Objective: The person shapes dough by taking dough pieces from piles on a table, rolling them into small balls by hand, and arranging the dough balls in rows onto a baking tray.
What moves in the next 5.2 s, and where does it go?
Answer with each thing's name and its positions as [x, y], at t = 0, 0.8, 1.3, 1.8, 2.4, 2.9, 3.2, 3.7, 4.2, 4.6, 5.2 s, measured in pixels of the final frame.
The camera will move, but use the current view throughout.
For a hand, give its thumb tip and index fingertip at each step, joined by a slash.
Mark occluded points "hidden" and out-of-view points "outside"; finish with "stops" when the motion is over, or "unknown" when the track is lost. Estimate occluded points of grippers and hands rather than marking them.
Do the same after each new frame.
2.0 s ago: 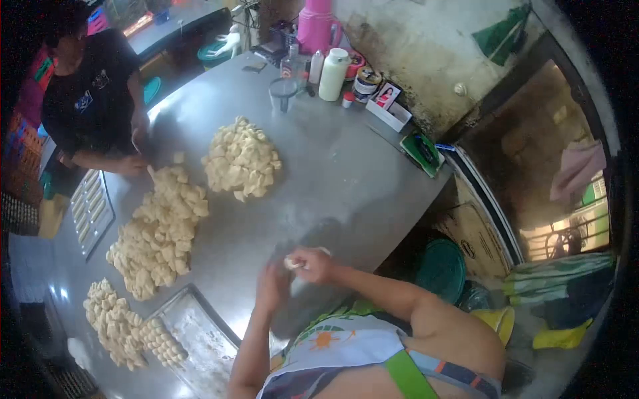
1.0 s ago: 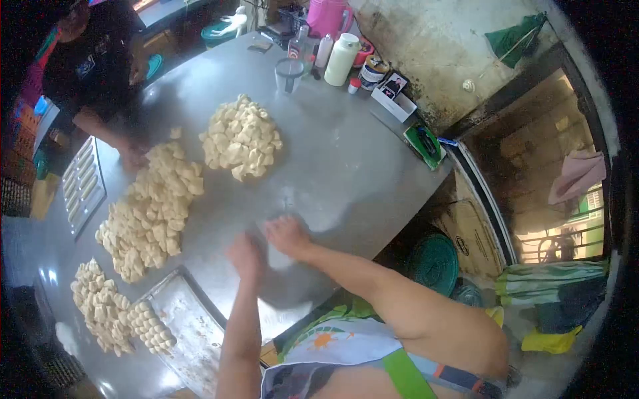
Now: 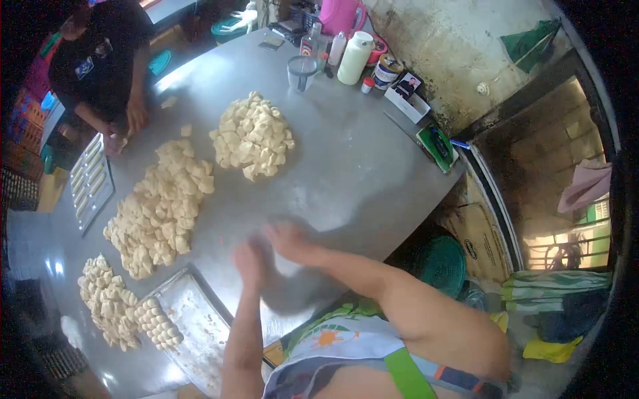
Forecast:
small dough ball: hidden hidden hidden [246, 154] hidden hidden hidden hidden hidden [272, 247] [279, 251]
left hand: [253, 251]/[251, 247] [268, 266]/[262, 254] [274, 266]/[267, 252] [253, 178]/[244, 161] [237, 275]/[232, 270] [237, 271]/[231, 262] [254, 271]/[251, 264] [257, 274]/[252, 269] [242, 256]/[238, 252] [267, 258]/[261, 247] [228, 178]/[224, 168]
right hand: [273, 233]/[271, 229] [283, 255]/[268, 241] [282, 256]/[278, 248] [249, 159]/[249, 151] [319, 238]/[321, 232] [309, 241]/[307, 236] [297, 245]/[295, 239] [302, 252]/[296, 247] [291, 240]/[287, 233] [277, 252]/[267, 241] [249, 167]/[250, 158]

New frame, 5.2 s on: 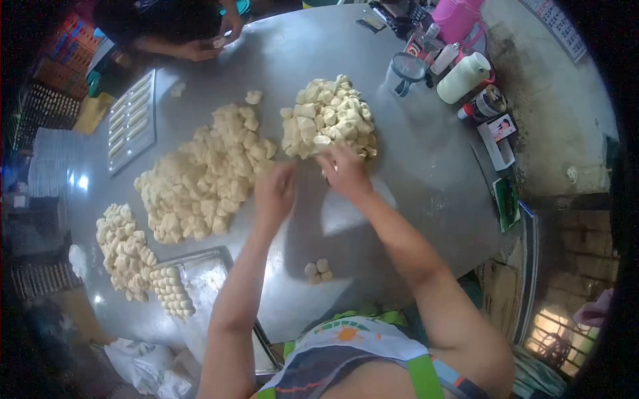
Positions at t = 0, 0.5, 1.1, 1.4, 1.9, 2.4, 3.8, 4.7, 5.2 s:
small dough ball: hidden [276, 211] hidden hidden hidden hidden [309, 260] stops
small dough ball: [330, 166] [367, 239] hidden hidden hidden hidden [320, 255] stops
left hand: [295, 179]/[292, 168] [285, 218]/[280, 206] [291, 282]/[288, 275] [271, 259]/[270, 253] [273, 260]/[271, 251] [270, 240]/[267, 236] [307, 134]/[306, 125] [291, 291]/[289, 284] [293, 291]/[293, 283]
right hand: [321, 170]/[324, 160] [363, 245]/[368, 236] [347, 274]/[348, 266] [356, 250]/[356, 242] [351, 238]/[350, 231] [337, 225]/[340, 219] [354, 229]/[354, 223] [357, 283]/[356, 279] [349, 278]/[350, 273]

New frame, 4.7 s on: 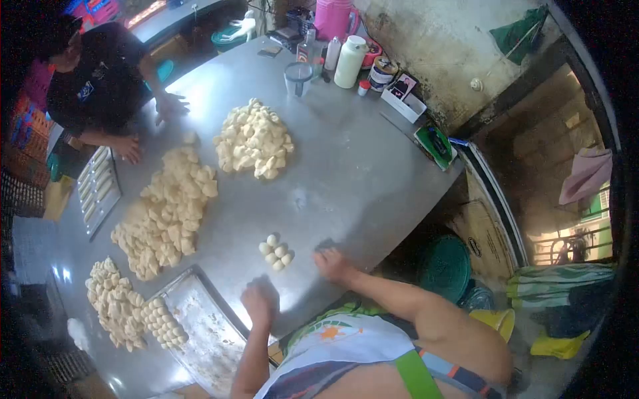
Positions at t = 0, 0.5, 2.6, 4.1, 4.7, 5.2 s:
small dough ball: hidden hidden [238, 128] hidden hidden [263, 218]
left hand: [263, 285]/[259, 280] [263, 283]/[261, 276] [228, 156]/[217, 147] [236, 267]/[234, 263] [232, 240]/[230, 242] [247, 236]/[242, 229]
right hand: [317, 258]/[315, 254] [309, 257]/[309, 252] [243, 132]/[244, 129] [315, 233]/[313, 228] [284, 217]/[288, 211] [265, 222]/[263, 213]

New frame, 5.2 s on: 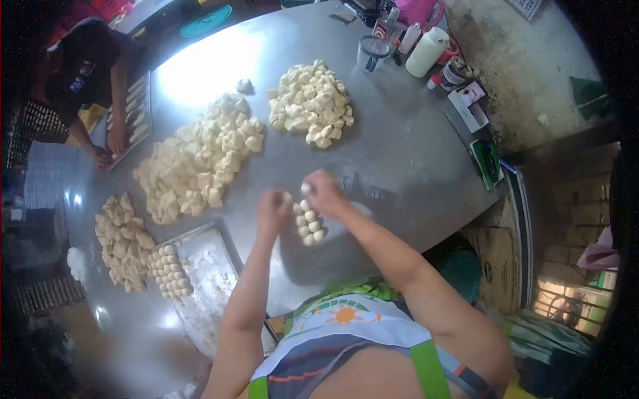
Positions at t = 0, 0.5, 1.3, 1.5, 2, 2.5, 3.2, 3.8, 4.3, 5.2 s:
small dough ball: hidden [305, 113] hidden hidden hidden hidden hidden [256, 213] hidden hidden
small dough ball: hidden [329, 89] hidden hidden hidden hidden hidden [328, 200] [297, 186] hidden
left hand: [285, 202]/[281, 194] [309, 111]/[307, 100] [268, 238]/[265, 233] [279, 233]/[277, 232] [274, 221]/[271, 218] [274, 226]/[274, 225] [263, 241]/[262, 236] [266, 214]/[263, 208] [282, 197]/[296, 172] [290, 224]/[288, 212]
right hand: [308, 193]/[308, 183] [330, 89]/[329, 81] [359, 223]/[365, 217] [340, 214]/[343, 212] [338, 205]/[338, 199] [331, 203]/[331, 196] [347, 222]/[343, 214] [333, 205]/[329, 194] [302, 227]/[323, 194] [313, 227]/[304, 201]

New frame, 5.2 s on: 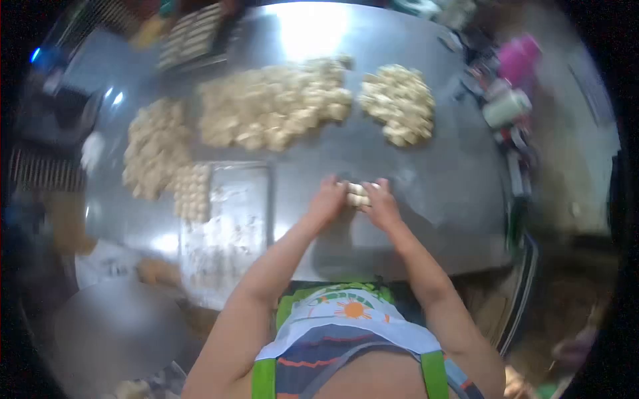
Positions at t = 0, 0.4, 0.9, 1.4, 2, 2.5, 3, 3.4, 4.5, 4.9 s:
bunch of dough balls: [357, 196] [246, 193] [216, 198] stops
small dough ball: hidden hidden hidden hidden [386, 95] [335, 186] [326, 204] hidden hidden hidden
small dough ball: hidden hidden hidden hidden [411, 102] [414, 150] [391, 165] hidden hidden hidden
left hand: [341, 197]/[344, 186] [242, 211]/[226, 195] [222, 218]/[200, 209] [254, 212]/[238, 202] [393, 108]/[393, 104] [334, 183]/[333, 174] [328, 207]/[325, 198] [320, 205]/[322, 195] [331, 179]/[330, 172] [324, 176]/[324, 165]
right hand: [360, 209]/[363, 182] [255, 193]/[235, 178] [222, 185]/[206, 164] [371, 203]/[373, 192] [411, 105]/[414, 99] [419, 152]/[422, 152] [396, 166]/[402, 159] [389, 218]/[394, 210] [366, 186]/[367, 177] [372, 176]/[372, 169]

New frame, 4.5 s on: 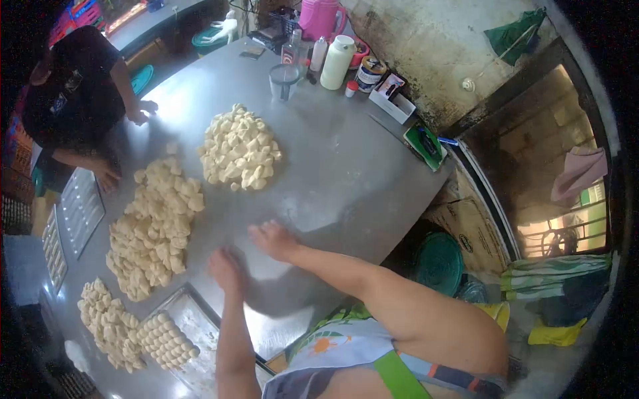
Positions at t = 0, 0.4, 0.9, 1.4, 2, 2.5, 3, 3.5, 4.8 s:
small dough ball: hidden hidden hidden hidden [216, 195] [256, 229] hidden hidden hidden
small dough ball: hidden hidden hidden [228, 171] [300, 207] [284, 225] hidden hidden hidden
left hand: [234, 262]/[229, 257] [228, 262]/[221, 254] [273, 289]/[268, 278] [233, 250]/[228, 241] [214, 190]/[215, 185] [252, 219]/[258, 221] [272, 299]/[270, 304] [250, 279]/[245, 274] [232, 285]/[228, 279]
right hand: [262, 244]/[258, 236] [261, 233]/[256, 226] [284, 279]/[267, 265] [230, 174]/[229, 169] [286, 208]/[286, 208] [273, 228]/[271, 224] [309, 263]/[309, 260] [295, 249]/[295, 242] [299, 252]/[295, 244]

